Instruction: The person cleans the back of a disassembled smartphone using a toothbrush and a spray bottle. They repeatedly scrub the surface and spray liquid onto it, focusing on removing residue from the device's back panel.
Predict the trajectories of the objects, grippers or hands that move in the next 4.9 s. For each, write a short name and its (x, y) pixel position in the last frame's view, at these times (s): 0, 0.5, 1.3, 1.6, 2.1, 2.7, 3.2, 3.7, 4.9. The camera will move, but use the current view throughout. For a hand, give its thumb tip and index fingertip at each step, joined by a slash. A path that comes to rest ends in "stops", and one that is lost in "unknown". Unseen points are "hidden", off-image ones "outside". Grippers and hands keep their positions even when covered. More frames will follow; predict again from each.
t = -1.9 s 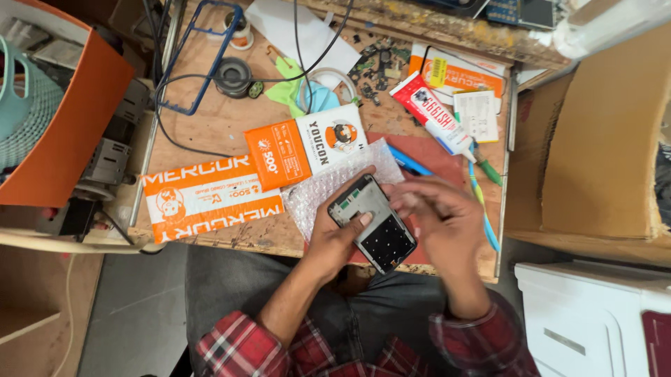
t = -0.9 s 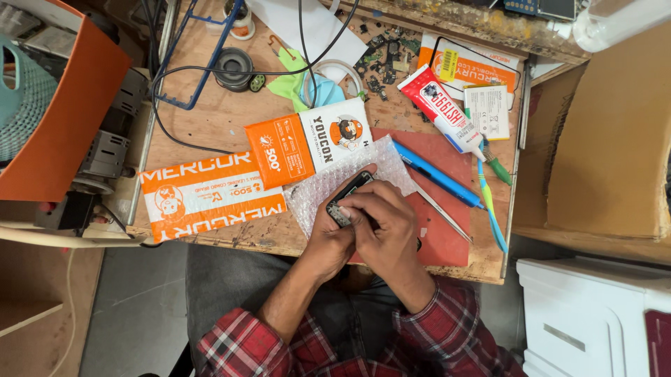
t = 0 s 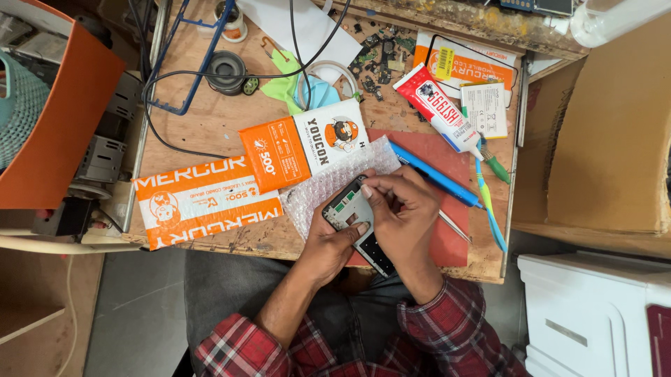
right hand: (367, 187)/(370, 181) (367, 186)/(369, 183) (372, 179)/(372, 172) (374, 179)/(368, 171) (380, 180)/(363, 167) (371, 175)/(365, 168) (377, 169)/(372, 165) (373, 177)/(368, 172) (350, 204)/(345, 193)

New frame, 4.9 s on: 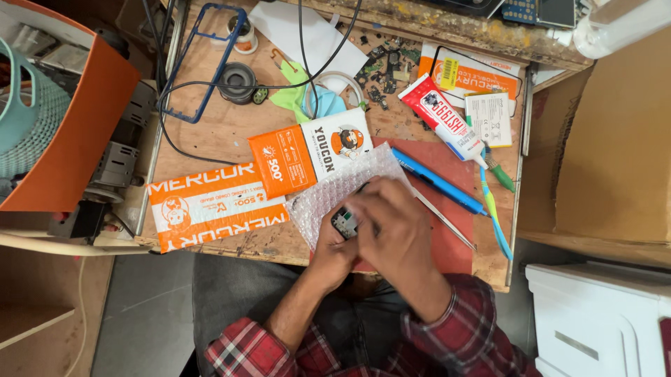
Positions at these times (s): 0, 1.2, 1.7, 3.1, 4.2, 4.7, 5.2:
left hand: (371, 231)/(371, 199) (374, 234)/(375, 197) (375, 234)/(374, 198) (370, 237)/(372, 188) (378, 235)/(374, 186) (379, 237)/(375, 184) (375, 236)/(377, 190)
right hand: (355, 211)/(350, 201) (383, 189)/(381, 179) (387, 191)/(376, 183) (375, 193)/(378, 187) (376, 191)/(374, 188) (376, 193)/(374, 191) (372, 198)/(369, 194)

